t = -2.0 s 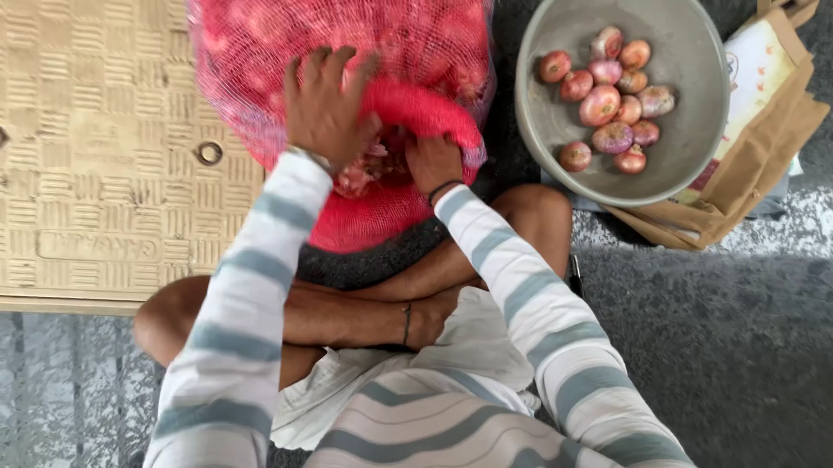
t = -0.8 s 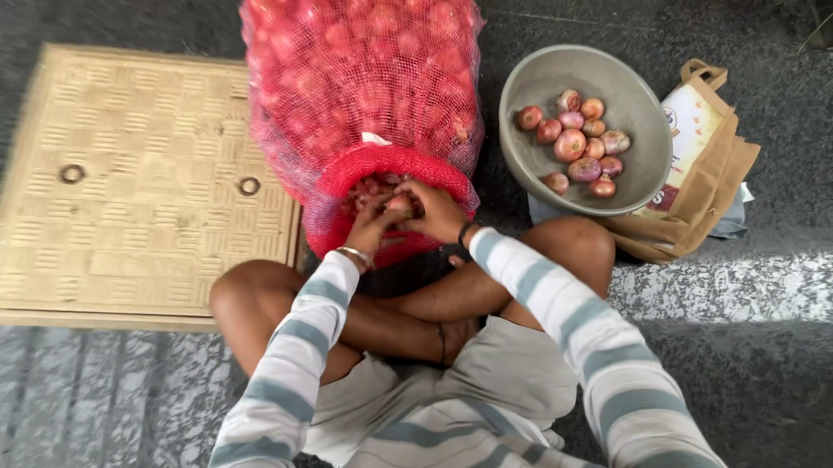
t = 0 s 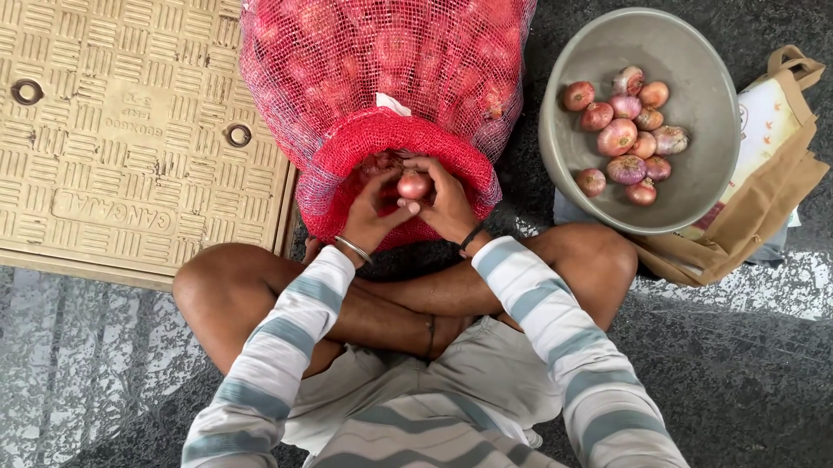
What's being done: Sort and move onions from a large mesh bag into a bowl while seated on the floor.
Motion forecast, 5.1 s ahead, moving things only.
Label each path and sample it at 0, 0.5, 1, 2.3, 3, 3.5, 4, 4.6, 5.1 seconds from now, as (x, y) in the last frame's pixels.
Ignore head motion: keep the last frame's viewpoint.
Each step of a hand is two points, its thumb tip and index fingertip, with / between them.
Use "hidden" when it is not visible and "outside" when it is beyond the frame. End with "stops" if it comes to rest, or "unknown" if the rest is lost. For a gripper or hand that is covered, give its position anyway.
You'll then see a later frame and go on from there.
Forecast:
small pink onion: (414, 185) (390, 197) (381, 208) (377, 194) (385, 197) (412, 205) (503, 188) (620, 165) (620, 165)
left hand: (413, 207)/(401, 171) (373, 175)/(376, 167) (365, 176)/(386, 198) (364, 161)/(375, 168) (380, 156)/(399, 168) (385, 158)/(433, 162) (438, 219)/(432, 185) (378, 119)/(381, 101) (396, 120)/(388, 94)
right hand: (396, 202)/(406, 163) (395, 215)/(398, 168) (382, 197)/(387, 194) (407, 193)/(404, 193) (421, 170)/(416, 166) (412, 222)/(417, 183) (706, 105)/(726, 94) (461, 142)/(466, 142) (388, 188)/(380, 170)

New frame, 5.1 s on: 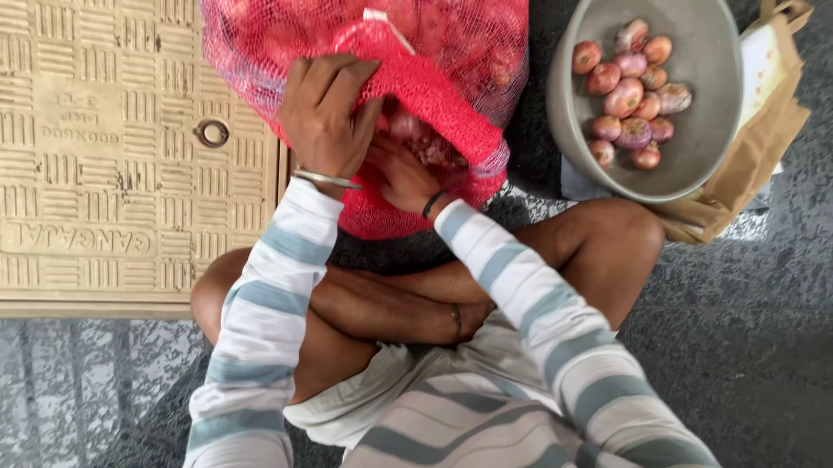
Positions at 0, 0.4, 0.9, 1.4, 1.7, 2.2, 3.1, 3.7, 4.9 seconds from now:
red mesh onion sack: (380, 72) (386, 69) (411, 94) (443, 115) stops
orange-red oval onion: hidden hidden (415, 179) (422, 186) (422, 197) (427, 197) (423, 188) (431, 192) (453, 199)
left hand: (378, 97)/(371, 69) (393, 100)/(383, 75) (390, 121)/(393, 88) (410, 187)/(395, 166) (404, 178)/(397, 175) (328, 145)/(332, 155) (373, 176)/(363, 158) (367, 172)/(365, 170) (402, 179)/(396, 176)
right hand: (366, 171)/(355, 151) (424, 123)/(423, 105) (419, 176)/(411, 162) (415, 169)/(398, 168) (408, 172)/(390, 176) (410, 190)/(395, 165) (412, 176)/(397, 157) (414, 189)/(404, 164) (416, 199)/(434, 166)

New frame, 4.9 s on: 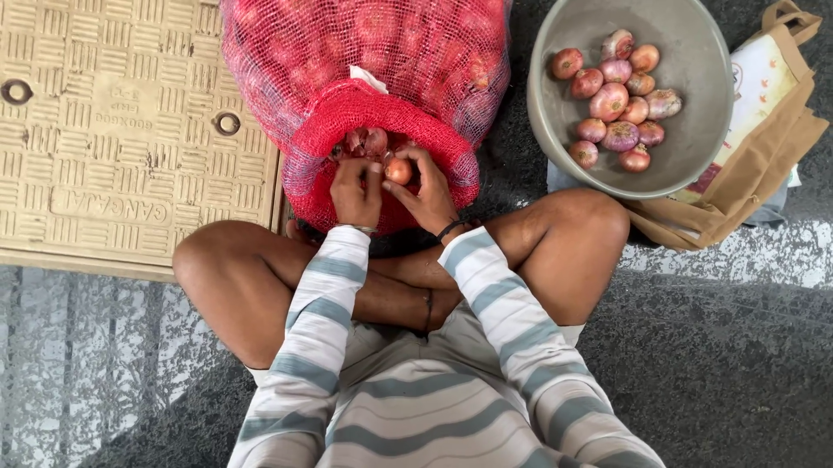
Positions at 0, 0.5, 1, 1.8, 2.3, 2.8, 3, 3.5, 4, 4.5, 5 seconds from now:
red mesh onion sack: (370, 83) (370, 83) (369, 77) (370, 60) (372, 61) (387, 77) (387, 79) (379, 74) (383, 70) (374, 57) (391, 46)
orange-red oval onion: (398, 170) (542, 138) (702, 103) stops
left hand: (378, 168)/(374, 166) (367, 130)/(356, 89) (361, 112)/(359, 91) (339, 100)/(339, 76) (348, 104)/(346, 82) (346, 101)/(334, 88) (354, 109)/(341, 100) (359, 95)/(348, 78) (379, 113)/(370, 91) (333, 84)/(326, 63) (370, 135)/(369, 112)
right hand: (386, 183)/(401, 153) (592, 108)/(615, 81) (405, 139)/(409, 130) (332, 152)/(338, 135) (321, 160)/(327, 139) (378, 140)/(377, 131) (360, 154)/(355, 148) (371, 150)/(383, 138) (341, 164)/(344, 140) (444, 100)/(449, 81) (423, 90)/(423, 67)

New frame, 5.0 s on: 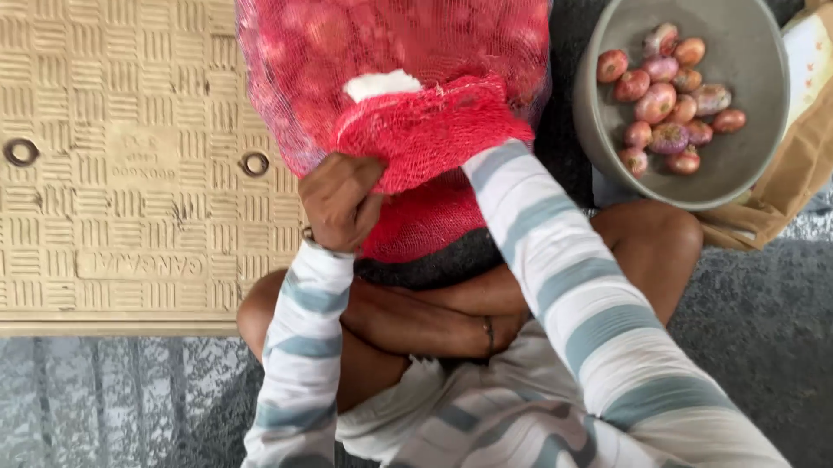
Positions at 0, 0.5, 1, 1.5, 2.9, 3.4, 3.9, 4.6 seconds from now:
red mesh onion sack: (397, 94) (397, 98) (384, 120) (395, 113) stops
reddish-pink onion: hidden (449, 267) (453, 266) (456, 264) (406, 218) (410, 219) (406, 227) (407, 230)
left hand: (378, 185)/(379, 166) (375, 156)/(372, 143) (347, 140)/(340, 128) (360, 156)/(353, 135) (341, 192)/(376, 186) (357, 187)/(385, 199) (352, 184)/(362, 203) (344, 186)/(370, 196)
right hand: (416, 110)/(414, 85) (403, 128)/(397, 107) (440, 259)/(433, 252) (449, 262)/(429, 253) (404, 187)/(394, 163) (403, 175)/(402, 170) (393, 195)/(390, 191) (406, 186)/(398, 186)

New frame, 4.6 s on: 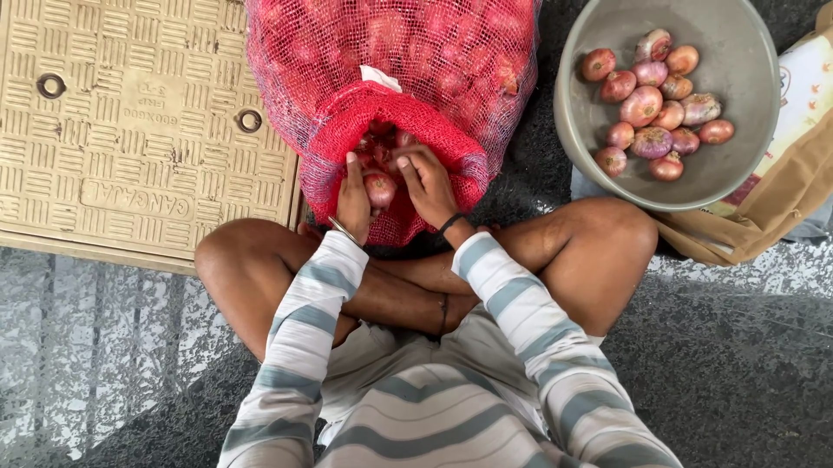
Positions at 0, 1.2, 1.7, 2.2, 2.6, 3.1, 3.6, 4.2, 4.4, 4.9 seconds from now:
reddish-pink onion: (379, 189) hidden (661, 112) stops
large dark red onion: hidden hidden hidden (387, 172) (374, 171) (375, 179) (381, 177) (376, 171) (383, 174) (367, 172)
left hand: (345, 153)/(373, 168) (380, 141)/(370, 104) (386, 150)/(380, 134) (367, 149)/(391, 156) (349, 154)/(376, 155) (352, 153)/(383, 165) (360, 152)/(379, 158) (356, 149)/(378, 156) (365, 154)/(375, 152) (347, 146)/(373, 154)
right hand: (400, 158)/(394, 158) (587, 141)/(605, 123) (424, 154)/(421, 126) (390, 200)/(389, 146) (385, 166)/(389, 163) (402, 166)/(398, 139) (398, 194)/(396, 192) (393, 176)/(395, 167) (398, 176)/(401, 173) (384, 179)/(382, 163)

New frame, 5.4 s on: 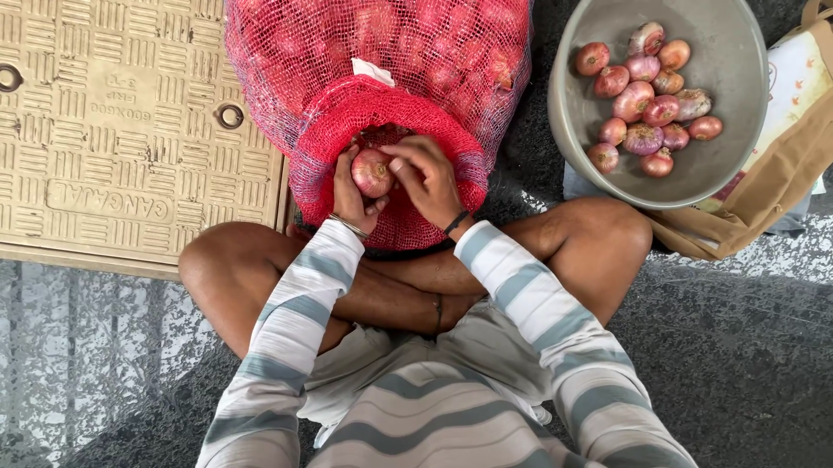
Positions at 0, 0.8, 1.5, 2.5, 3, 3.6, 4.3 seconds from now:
red mesh onion sack: (379, 88) (379, 88) (379, 88) (387, 103) (375, 84) stops
large dark red onion: (372, 173) (378, 176) (406, 157) (618, 165) stops
left hand: (347, 146)/(376, 154) (356, 150)/(382, 161) (420, 173)/(389, 136) (432, 109)/(430, 101) (401, 167)/(391, 150) (354, 147)/(385, 154) (365, 145)/(382, 166)
right hand: (400, 156)/(398, 152) (390, 174)/(394, 170) (422, 154)/(407, 143) (549, 188)/(572, 152) (416, 171)/(417, 135) (378, 198)/(377, 151) (385, 165)/(394, 174)

